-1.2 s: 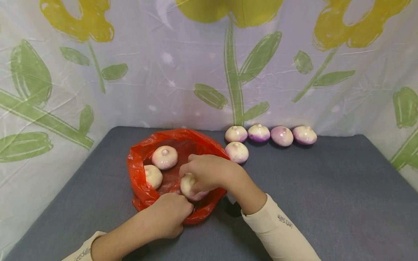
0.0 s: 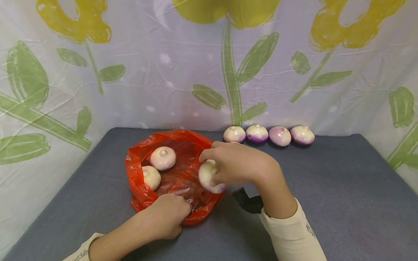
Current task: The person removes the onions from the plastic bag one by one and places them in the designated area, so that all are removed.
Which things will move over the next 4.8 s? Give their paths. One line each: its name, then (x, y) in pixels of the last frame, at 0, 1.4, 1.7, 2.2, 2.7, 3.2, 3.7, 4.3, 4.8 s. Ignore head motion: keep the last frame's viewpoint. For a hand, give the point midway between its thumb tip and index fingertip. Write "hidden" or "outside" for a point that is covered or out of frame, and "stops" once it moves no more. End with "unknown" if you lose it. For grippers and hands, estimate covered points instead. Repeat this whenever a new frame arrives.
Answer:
white and purple onion: (213, 176) (249, 155) (253, 154) (258, 153) stops
right hand: (206, 177) (243, 152) (245, 148) (248, 147) (248, 147) (249, 147) (250, 147) (251, 144) (252, 142)

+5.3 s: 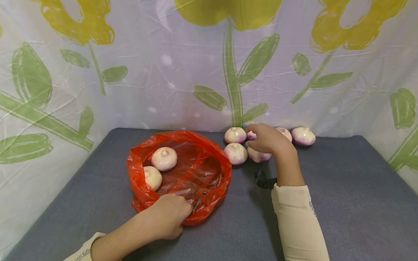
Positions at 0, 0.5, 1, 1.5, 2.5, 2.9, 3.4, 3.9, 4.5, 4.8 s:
pale cream onion: (151, 178) (151, 178) (151, 178) (151, 178) (156, 184) (161, 184) (178, 182) (192, 183) (198, 189) (198, 190)
right hand: (243, 139) (213, 136) (176, 153) (156, 171) (151, 183) (156, 184) (171, 180) (184, 182) (191, 189) (189, 189)

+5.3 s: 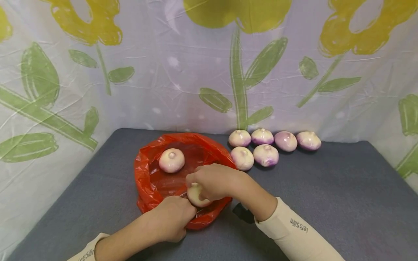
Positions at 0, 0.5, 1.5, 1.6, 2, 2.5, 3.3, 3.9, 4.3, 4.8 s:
pale cream onion: (201, 194) (200, 194) (201, 194) (201, 194) (206, 191) (223, 191) (259, 177) (285, 161) (292, 159) (292, 160)
right hand: (193, 193) (194, 196) (196, 193) (197, 193) (202, 192) (219, 191) (253, 178) (278, 161) (284, 159) (284, 159)

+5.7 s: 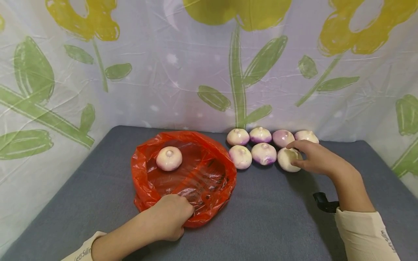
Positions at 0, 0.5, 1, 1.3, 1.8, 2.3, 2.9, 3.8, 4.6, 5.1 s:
pinkish white onion: (169, 158) (169, 158) (169, 158) (169, 158) (169, 158) (169, 158) (169, 158) (175, 174) (181, 178) (185, 174)
right hand: (284, 156) (283, 153) (267, 147) (251, 145) (221, 147) (187, 159) (171, 163) (164, 175) (169, 178) (174, 176)

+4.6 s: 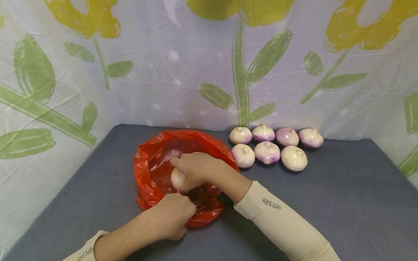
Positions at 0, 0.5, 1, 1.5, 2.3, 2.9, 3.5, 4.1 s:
pinkish white onion: (183, 178) (187, 173) (193, 172) (207, 171) (234, 171) (267, 170) (302, 154) (313, 153)
right hand: (171, 177) (176, 175) (184, 177) (198, 174) (223, 175) (256, 173) (294, 152) (306, 149)

